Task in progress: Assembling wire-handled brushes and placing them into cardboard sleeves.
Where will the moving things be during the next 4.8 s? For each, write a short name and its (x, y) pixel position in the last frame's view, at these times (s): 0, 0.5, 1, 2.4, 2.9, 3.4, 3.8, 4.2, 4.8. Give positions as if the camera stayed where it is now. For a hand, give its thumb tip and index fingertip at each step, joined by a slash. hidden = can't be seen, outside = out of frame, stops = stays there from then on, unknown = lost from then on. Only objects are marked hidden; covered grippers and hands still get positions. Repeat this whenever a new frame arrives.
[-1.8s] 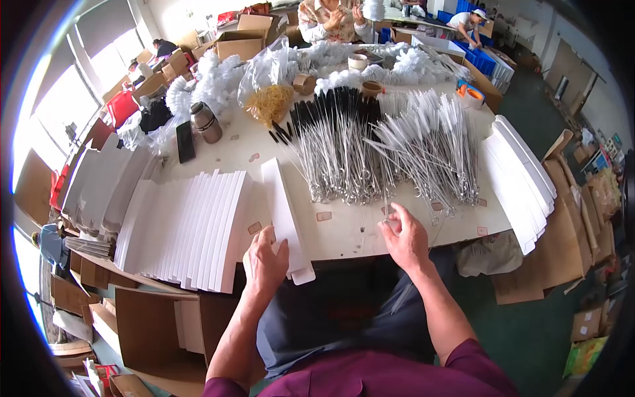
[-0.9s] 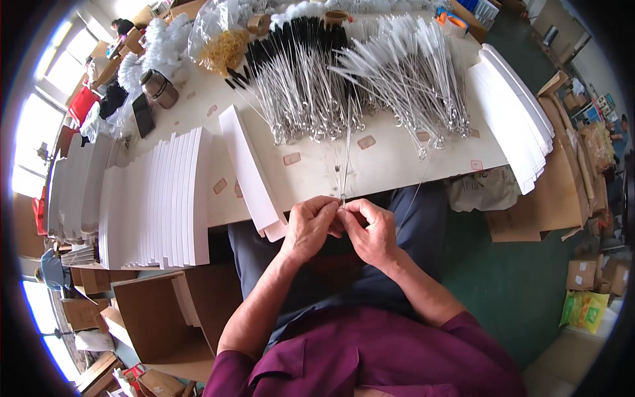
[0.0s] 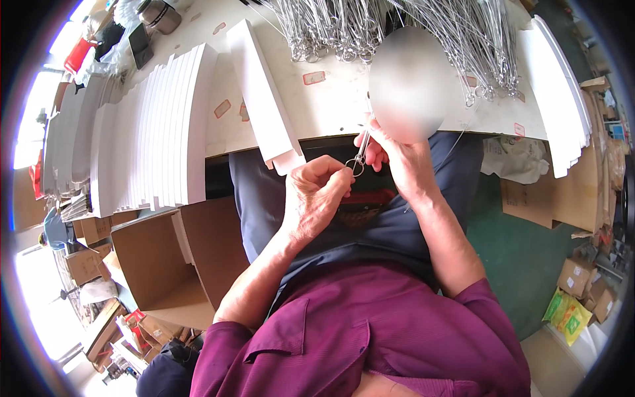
ring of black-bristled wire brushes: (369, 109) (382, 97) (367, 129) (304, 115) (285, 138) (298, 162) (264, 230) (335, 195) (296, 184)
left hand: (345, 170)/(349, 178) (358, 170)/(354, 173) (330, 227)/(326, 227) (183, 215)/(184, 228) (153, 231)/(158, 245) (162, 250)/(169, 260) (126, 238)/(140, 246) (222, 165)/(222, 189) (192, 136)/(208, 157)
right hand: (376, 118)/(361, 131) (376, 123)/(367, 137) (359, 126)/(348, 128) (431, 66)/(416, 70) (402, 83)/(394, 76) (375, 79)/(381, 74) (405, 75)/(416, 66) (378, 172)/(336, 150) (317, 214)/(304, 200)

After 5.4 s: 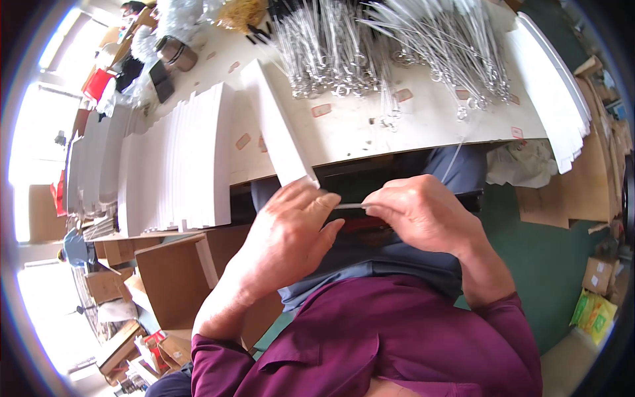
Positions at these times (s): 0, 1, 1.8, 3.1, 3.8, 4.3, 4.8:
ring of black-bristled wire brushes: (382, 205) (460, 137) (505, 131) (487, 106) (477, 91) (466, 82) (466, 78)
ring of white-bristled wire brushes: hidden hidden (430, 65) (429, 62) (425, 36) (388, 35) (283, 156)
left hand: (329, 222)/(333, 199) (391, 190)/(391, 186) (402, 127)/(396, 126) (440, 122)/(436, 120) (385, 68)/(385, 74) (295, 30)/(305, 52) (95, 87)/(144, 73)
right hand: (375, 211)/(376, 209) (448, 142)/(422, 147) (500, 127)/(478, 131) (485, 109)/(467, 115) (470, 88)/(457, 96) (459, 67)/(443, 75) (458, 67)/(443, 75)

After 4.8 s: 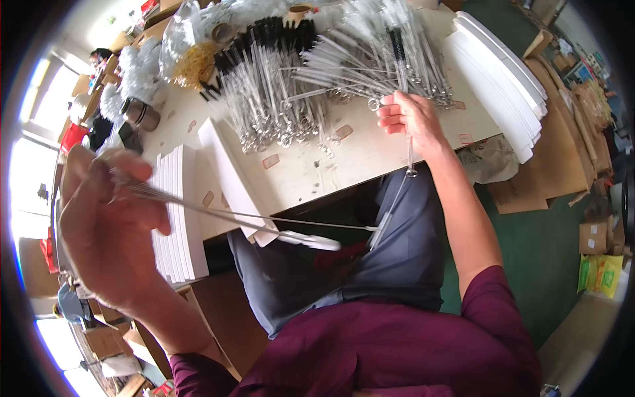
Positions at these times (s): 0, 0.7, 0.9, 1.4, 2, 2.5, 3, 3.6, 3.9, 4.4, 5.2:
long white cardboard sleeve: (232, 183) (232, 183) (232, 183) (232, 183) (235, 179) (245, 185) (229, 195) (221, 198) (214, 199) (207, 205) (236, 210)
ring of black-bristled wire brushes: (406, 99) (317, 182) (321, 189) (328, 198) (331, 215) (327, 229) (325, 242) (334, 263) (334, 253) (332, 267) (323, 256)
ring of white-bristled wire brushes: (233, 216) (300, 208) (302, 211) (310, 214) (323, 228) (319, 242) (313, 256) (319, 277) (321, 268) (315, 281) (306, 266)
left hand: (79, 182)/(112, 169) (223, 153)/(230, 156) (235, 160)/(239, 161) (260, 187)/(260, 180) (255, 192)/(230, 198) (249, 200)/(245, 200) (243, 209)/(258, 193) (238, 203)/(247, 185) (230, 202)/(243, 187) (222, 207)/(238, 192) (268, 219)/(284, 212)
right hand: (396, 90)/(384, 101) (329, 204)/(318, 227) (337, 213)/(329, 231) (342, 223)/(335, 224) (350, 232)/(341, 234) (345, 245)/(342, 247) (344, 254)/(343, 262) (353, 271)/(355, 278) (353, 266)/(357, 275) (349, 273)/(353, 297) (325, 259)/(332, 279)

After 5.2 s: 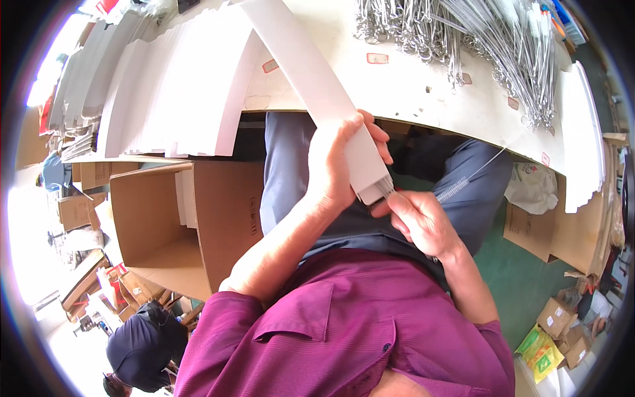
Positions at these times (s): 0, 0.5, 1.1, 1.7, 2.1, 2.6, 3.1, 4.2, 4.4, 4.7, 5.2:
long white cardboard sleeve: (316, 87) (283, 83) (323, 96) (345, 154) (328, 206) (340, 221) (337, 214) (340, 211) (340, 210) (338, 212) (341, 216)
ring of black-bristled wire brushes: (385, 189) (383, 172) (391, 171) hidden hidden hidden hidden hidden hidden hidden hidden
ring of white-bristled wire brushes: (383, 195) (389, 184) (398, 177) hidden hidden hidden hidden hidden hidden hidden hidden
left hand: (353, 116)/(368, 119) (309, 91)/(329, 94) (361, 120)/(383, 125) (397, 238)/(419, 197) (379, 217)/(390, 189) (384, 226)/(382, 191) (378, 211)/(374, 176) (384, 207)/(374, 173) (385, 207)/(374, 173) (382, 208)/(373, 174) (384, 217)/(378, 181)
right hand: (390, 193)/(380, 218) (405, 214)/(406, 200) (381, 174)/(385, 160) (405, 205)/(406, 187) (402, 206)/(404, 187) (412, 184)/(414, 174) (428, 180)/(417, 159) (412, 185)/(410, 179) (409, 188)/(411, 177) (405, 190)/(412, 176) (419, 186)/(416, 180)

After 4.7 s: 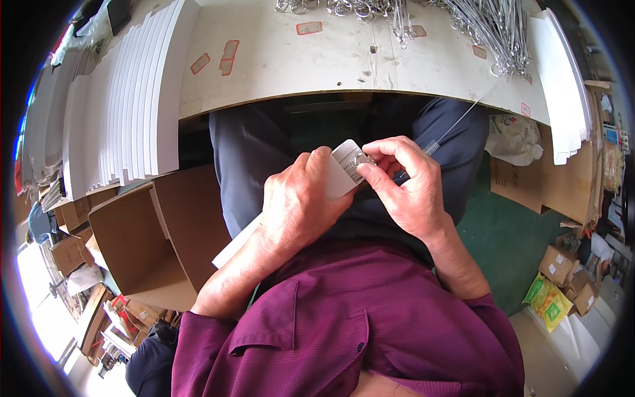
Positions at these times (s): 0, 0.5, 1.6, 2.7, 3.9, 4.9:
long white cardboard sleeve: (291, 206) (295, 210) (294, 207) (293, 211) (313, 181) (320, 192)
left hand: (345, 189)/(327, 155) (349, 198)/(335, 161) (349, 193)/(333, 160) (346, 194)/(334, 161) (337, 185)/(318, 141) (346, 189)/(328, 157)
right hand: (363, 167)/(369, 150) (378, 159)/(374, 153) (379, 164)/(374, 166) (353, 171)/(362, 172) (346, 180)/(335, 165) (346, 184)/(345, 160)

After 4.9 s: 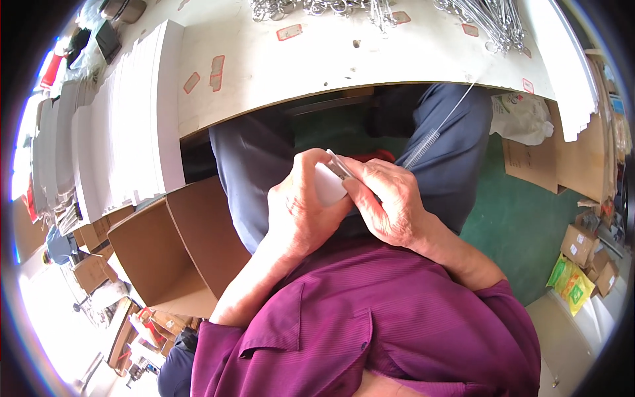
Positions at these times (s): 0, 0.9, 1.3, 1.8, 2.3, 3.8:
long white cardboard sleeve: (322, 194) (310, 209) (303, 217) stops
left hand: (349, 188)/(327, 158) (354, 191)/(331, 144) (355, 197)/(339, 161) stops
right hand: (346, 183)/(343, 160) (338, 181)/(345, 172) (346, 177)/(351, 173) (347, 175)/(352, 175) (348, 170)/(353, 174) (351, 164)/(353, 170)

